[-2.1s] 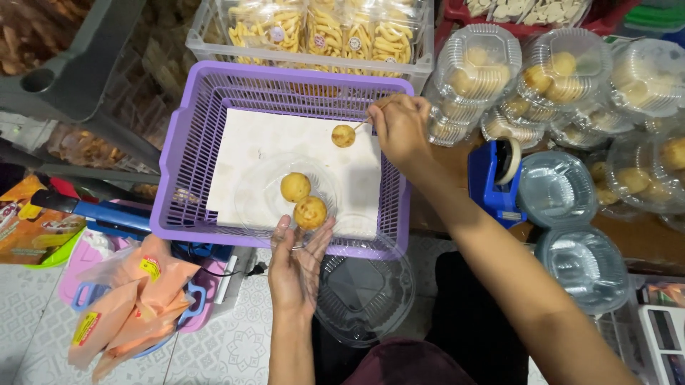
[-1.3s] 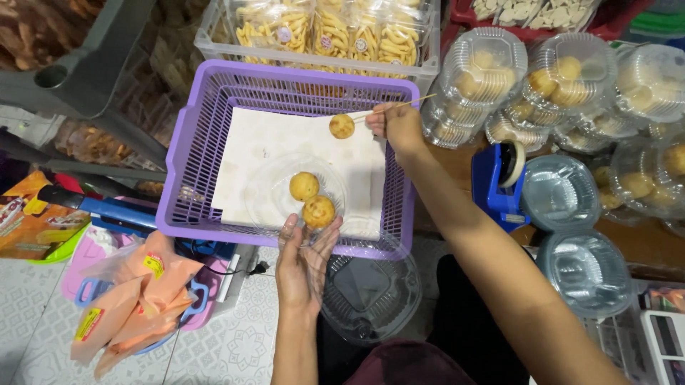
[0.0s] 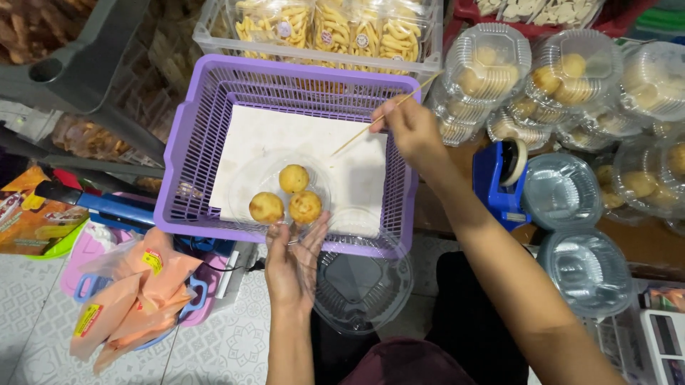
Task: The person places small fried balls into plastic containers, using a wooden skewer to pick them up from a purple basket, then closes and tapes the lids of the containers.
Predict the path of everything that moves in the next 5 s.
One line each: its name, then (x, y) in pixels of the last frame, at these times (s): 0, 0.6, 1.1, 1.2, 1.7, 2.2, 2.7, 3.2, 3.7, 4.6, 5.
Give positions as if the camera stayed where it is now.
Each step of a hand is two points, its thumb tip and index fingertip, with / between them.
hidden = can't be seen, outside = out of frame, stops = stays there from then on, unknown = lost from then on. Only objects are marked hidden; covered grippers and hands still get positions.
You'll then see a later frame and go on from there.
clear plastic clamshell container: (321, 242) (328, 241) (335, 241) (339, 239) (416, 252) (479, 234) (477, 234) (477, 250) (472, 266) (447, 219) (444, 214)
wooden skewer: (385, 114) (350, 165) stops
small golden fried ball: (267, 207) (274, 205) (284, 200) (287, 199) (357, 191) (448, 220) (451, 225) (460, 234) (459, 250) (436, 205) (438, 196)
left hand: (283, 225)/(287, 225) (290, 225)/(301, 227) (299, 221)/(308, 213) (303, 221)/(310, 215) (363, 217)/(368, 200) (422, 235)/(452, 234) (398, 243)/(444, 227) (441, 250)/(454, 240) (440, 255)/(443, 248) (425, 250)/(422, 251) (417, 234)/(414, 237)
right hand: (386, 103)/(372, 116) (347, 151)/(353, 167) (397, 203)/(378, 187) (418, 234)/(395, 212) (499, 311)/(487, 301) (555, 231)/(549, 235) (534, 221)/(534, 233) (535, 225)/(515, 217) (515, 259)/(505, 252) (445, 245)/(441, 241) (474, 236)/(462, 242)

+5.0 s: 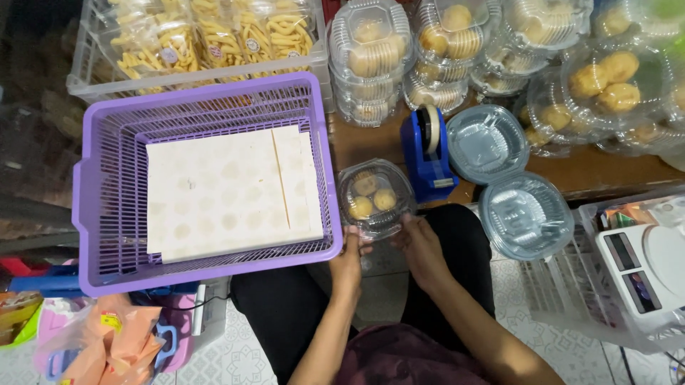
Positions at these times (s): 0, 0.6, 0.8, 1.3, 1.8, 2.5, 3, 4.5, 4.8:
clear plastic clamshell container: (376, 199) (373, 196) (373, 196) (373, 194) (371, 191) stops
left hand: (354, 226)/(354, 228) (352, 222)/(360, 231) (353, 221)/(358, 230) (350, 215)/(360, 228) (351, 214)/(360, 228) (372, 223)/(375, 229) (367, 221)/(371, 226) stops
right hand: (406, 214)/(400, 221) (401, 208)/(396, 216) (400, 207)/(394, 214) (400, 206)/(395, 212) (400, 203)/(395, 210) (402, 203)/(399, 210) (457, 196)/(453, 196) (445, 193)/(464, 185) (440, 195)/(458, 183)

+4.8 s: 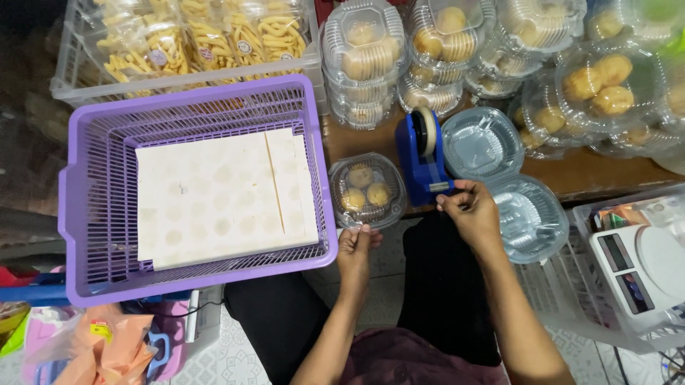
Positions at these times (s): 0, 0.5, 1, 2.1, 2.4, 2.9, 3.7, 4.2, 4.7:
left hand: (366, 224)/(371, 228) (366, 224)/(370, 229) (365, 224)/(369, 228) (367, 224)/(374, 227) (366, 225)/(371, 228) (366, 222)/(369, 227) (364, 224)/(365, 229) (363, 222)/(363, 228) (349, 223)/(359, 231)
right hand: (437, 199)/(454, 186) (443, 200)/(454, 190) (393, 233)/(407, 222) (377, 223)/(395, 220) (377, 223)/(397, 221) (379, 231)/(394, 224) (398, 220)/(404, 215) (382, 219)/(397, 215) (391, 216)/(396, 213)

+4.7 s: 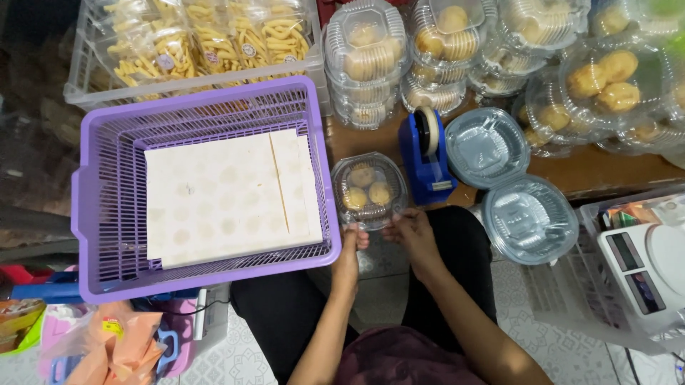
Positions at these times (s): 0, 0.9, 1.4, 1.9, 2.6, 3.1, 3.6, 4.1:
clear plastic clamshell container: (368, 190) (377, 195) (399, 190) (469, 107) outside stops
small golden fried ball: (362, 174) (370, 177) (393, 171) (467, 85) outside outside stops
left hand: (353, 223)/(363, 231) (355, 220)/(361, 231) (371, 229)/(377, 238) (429, 146)/(427, 157) (455, 8)/(452, 25) (454, 2)/(443, 27) (454, 13)/(444, 28) (425, 141)/(424, 143)
right hand: (394, 215)/(400, 213) (406, 211)/(407, 210) (435, 211)/(435, 211) (513, 134)/(504, 150) outside/(522, 2) outside/(522, 9) outside/(533, 16) (470, 146)/(461, 151)

